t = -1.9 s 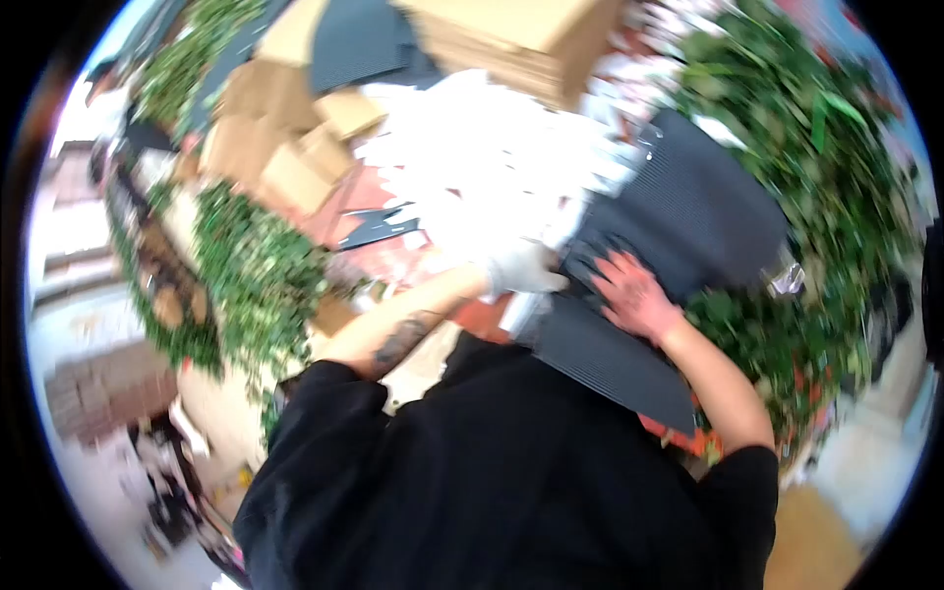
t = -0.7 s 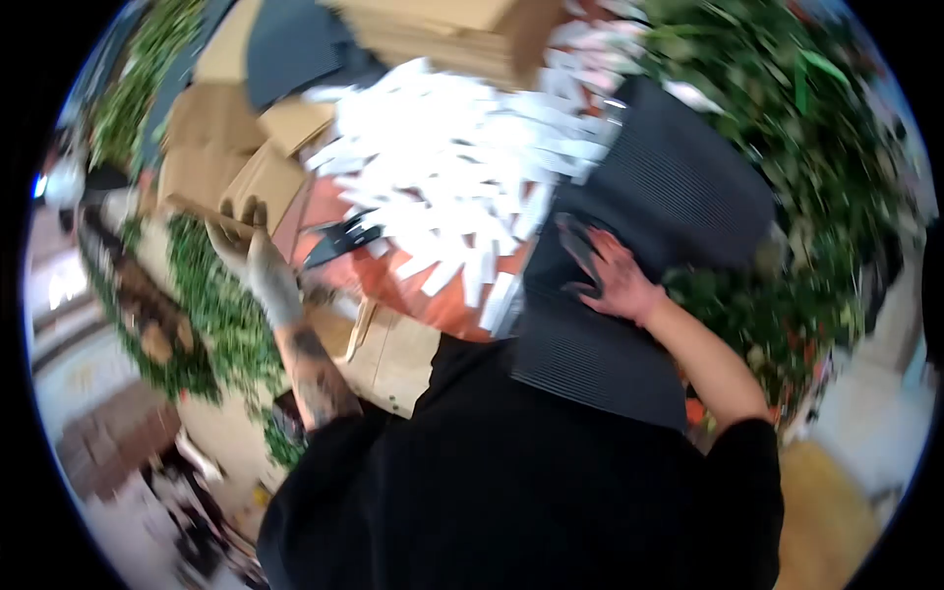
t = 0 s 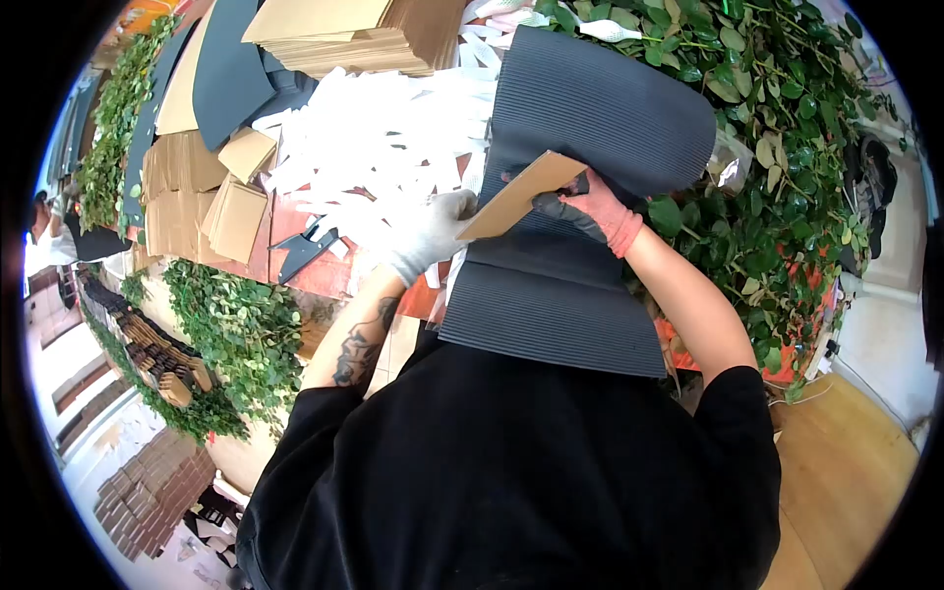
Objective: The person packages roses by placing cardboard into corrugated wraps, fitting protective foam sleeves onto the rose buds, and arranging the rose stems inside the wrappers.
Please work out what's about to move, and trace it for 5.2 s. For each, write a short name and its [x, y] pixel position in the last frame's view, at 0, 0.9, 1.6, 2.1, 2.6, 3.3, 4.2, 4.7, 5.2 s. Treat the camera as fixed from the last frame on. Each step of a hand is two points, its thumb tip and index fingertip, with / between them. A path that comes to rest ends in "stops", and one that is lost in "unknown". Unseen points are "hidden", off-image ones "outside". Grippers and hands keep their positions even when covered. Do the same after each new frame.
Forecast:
black corrugated wrap: [561, 221] [576, 216] [578, 220] [580, 219] [586, 220] [588, 209] stops
small brown cardboard piece: [522, 195] [539, 209] [538, 212] [536, 205] stops
bunch of pink roses: hidden hidden hidden hidden [733, 134] [785, 198] [805, 172] [823, 205] [845, 205]
left hand: [479, 220]/[473, 217] [495, 223]/[472, 227] [517, 235]/[542, 205] [521, 234]/[543, 202] [530, 243]/[554, 213] [745, 176]/[746, 169] [763, 141]/[755, 136] [719, 140]/[715, 131] [823, 119]/[800, 108]
right hand: [546, 194]/[548, 153] [560, 206]/[566, 206] [560, 180]/[564, 133] [599, 106]/[587, 108] [741, 151]/[745, 122] [798, 216]/[801, 187] [817, 190]/[832, 163] [822, 211]/[836, 187] [867, 213]/[864, 192]

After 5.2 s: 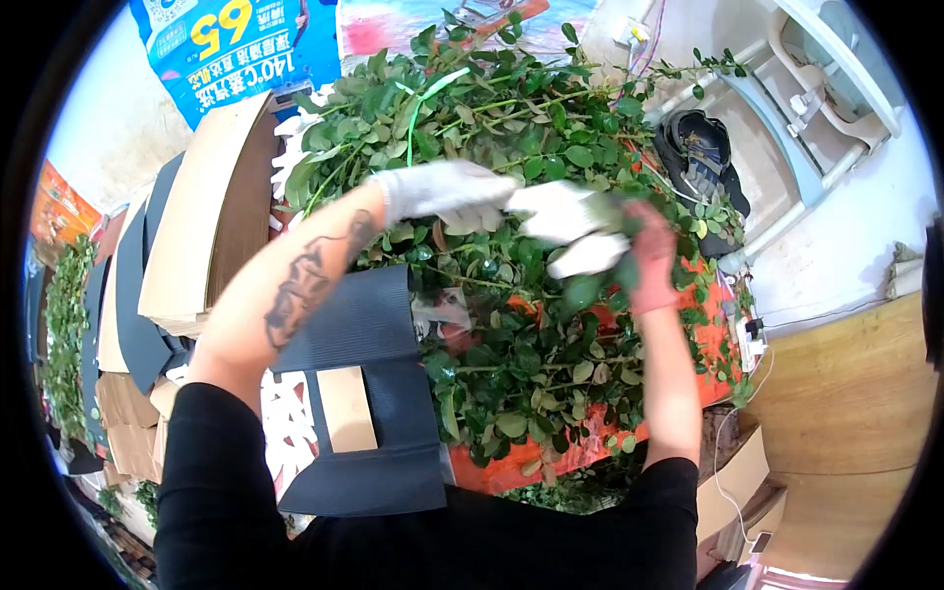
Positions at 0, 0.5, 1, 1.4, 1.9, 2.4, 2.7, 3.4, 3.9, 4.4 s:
black corrugated wrap: [376, 395] [376, 395] [376, 395] [376, 395] [376, 395] [376, 395] [376, 395] [362, 408] [347, 378] [341, 388]
bunch of pink roses: [612, 239] [760, 217] [651, 243] [637, 236] [554, 160] [410, 162] [476, 119] [888, 161] [430, 408] [397, 401]
left hand: [500, 206]/[492, 207] [383, 226]/[374, 219] [324, 187]/[305, 185] [318, 249]/[323, 239] [318, 222]/[325, 219] [317, 132]/[352, 130] [304, 33]/[387, 44] [324, 510]/[330, 476] [331, 484]/[331, 470] [311, 425]/[307, 390]
right hand: [640, 224]/[629, 205] [798, 235]/[798, 211] [652, 238]/[655, 210] [636, 230]/[642, 198] [559, 175]/[547, 117] [425, 181]/[419, 142] [526, 123]/[519, 98] unknown

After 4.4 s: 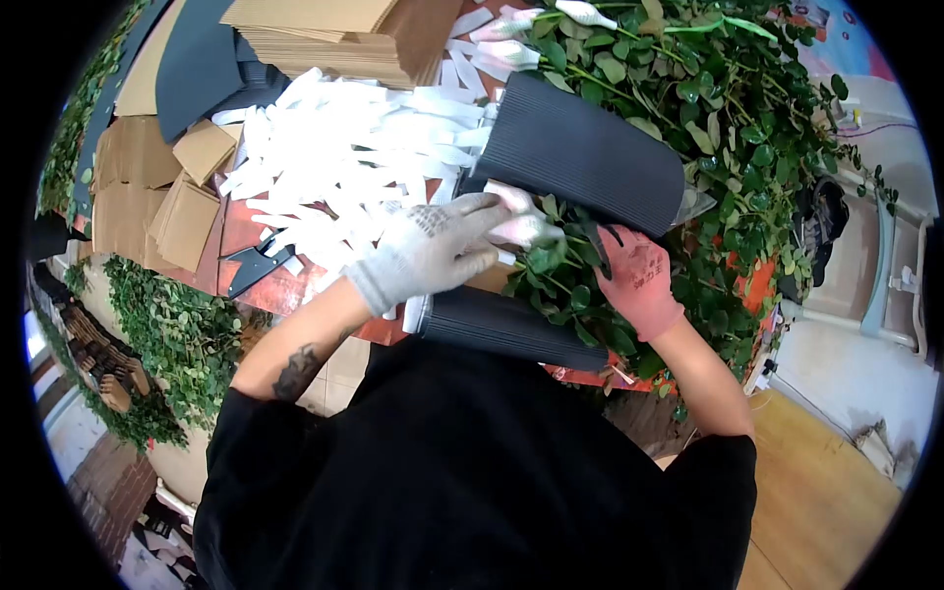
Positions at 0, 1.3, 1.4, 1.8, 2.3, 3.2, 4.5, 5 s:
left hand: [491, 254]/[504, 207] [500, 253]/[511, 234] [485, 265]/[493, 244] [457, 276]/[447, 267] [372, 222]/[380, 213] [462, 240]/[466, 232] [398, 248]/[412, 231] [501, 314]/[497, 288]
right hand: [596, 273]/[596, 229] [527, 303]/[521, 273] [527, 301]/[519, 273] [527, 289]/[524, 284] [527, 287]/[524, 283] [521, 298]/[514, 273] [529, 271]/[521, 254] [536, 273]/[526, 259]

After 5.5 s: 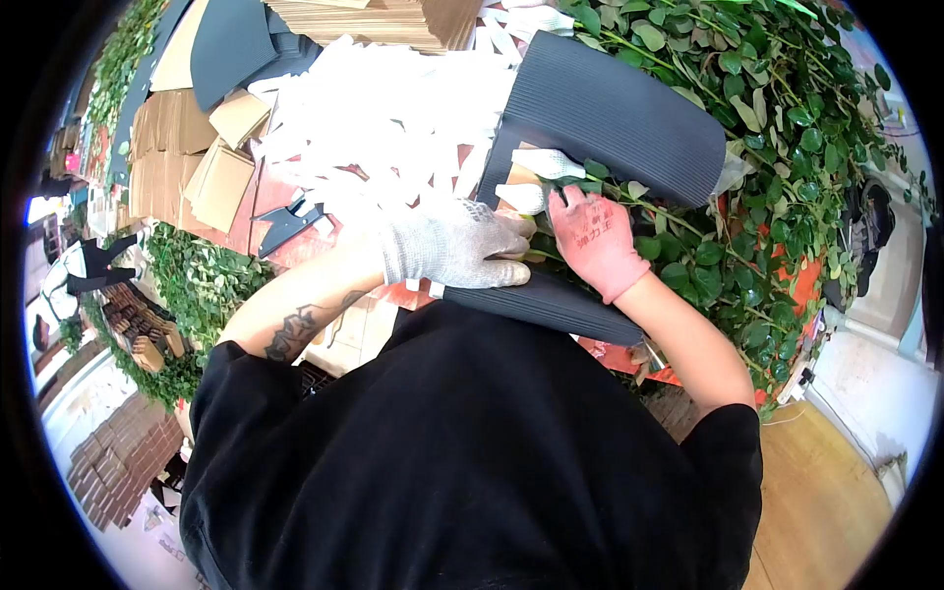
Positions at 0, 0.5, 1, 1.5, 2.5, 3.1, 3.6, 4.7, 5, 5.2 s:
rose with white foam sleeve: hidden hidden hidden hidden [685, 10] [670, 20] hidden [662, 15] hidden hidden
left hand: [518, 273]/[512, 252] [483, 191]/[491, 181] [504, 220]/[526, 202] [511, 233]/[537, 208] [479, 187]/[503, 173] [546, 208]/[559, 181] [537, 204]/[551, 179] [544, 207]/[557, 180] [538, 207]/[550, 184] [539, 208]/[549, 184]
right hand: [563, 222]/[560, 195] [572, 220]/[563, 195] [570, 222]/[562, 200] [579, 197]/[570, 170] [578, 203]/[572, 181] [657, 4]/[655, 4] unknown

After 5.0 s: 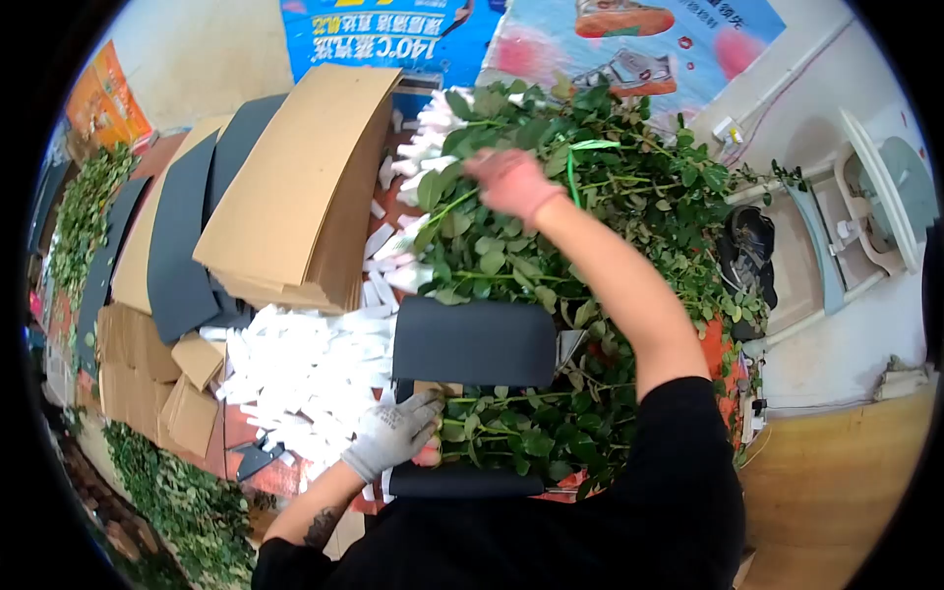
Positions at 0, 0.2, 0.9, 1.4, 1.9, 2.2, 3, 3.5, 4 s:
long-stemmed pink rose: hidden [479, 203] [829, 100] [796, 263] [496, 407] [489, 392] [488, 387] [489, 394] [494, 394]
left hand: [435, 427]/[439, 407] [435, 428]/[438, 408] [436, 433]/[438, 409] [431, 445]/[434, 410] [435, 450]/[435, 413] [433, 451]/[434, 419] [429, 447]/[434, 418] [415, 389]/[418, 383] [402, 387]/[404, 381]
right hand: [491, 189]/[476, 178] [475, 200]/[470, 200] [857, 122]/[862, 124] [805, 310]/[809, 278] [522, 431]/[508, 413] [475, 407]/[456, 388] [464, 397]/[460, 389] [467, 397]/[453, 380] [464, 393]/[456, 379]

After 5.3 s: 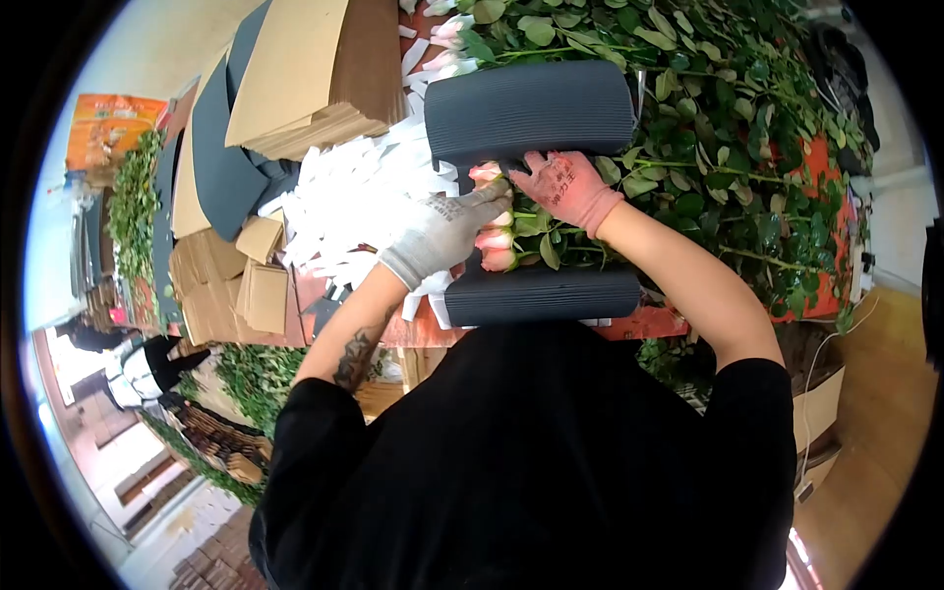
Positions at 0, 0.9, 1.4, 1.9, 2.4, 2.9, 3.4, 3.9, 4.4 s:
black corrugated wrap: [534, 195] [515, 236] [554, 206] [551, 201] [546, 206] [550, 196] [531, 240] [537, 202] [541, 190]
small brown cardboard piece: hidden [262, 300] [262, 300] [255, 294] [235, 297] [426, 213] [552, 259] [532, 214] [510, 216]
left hand: [465, 228]/[504, 198] [454, 303]/[469, 242] [327, 266]/[327, 241] [279, 303]/[248, 289] [258, 305]/[244, 293] [433, 225]/[438, 198] [501, 327]/[511, 283] [508, 301]/[498, 281] [507, 299]/[509, 281]
right hand: [533, 184]/[514, 173] [715, 307]/[636, 277] [525, 247]/[509, 226] [526, 245]/[509, 233] [533, 239]/[502, 223] [538, 229]/[509, 209] [564, 226]/[539, 202] [552, 200]/[563, 191] [537, 216]/[556, 196]

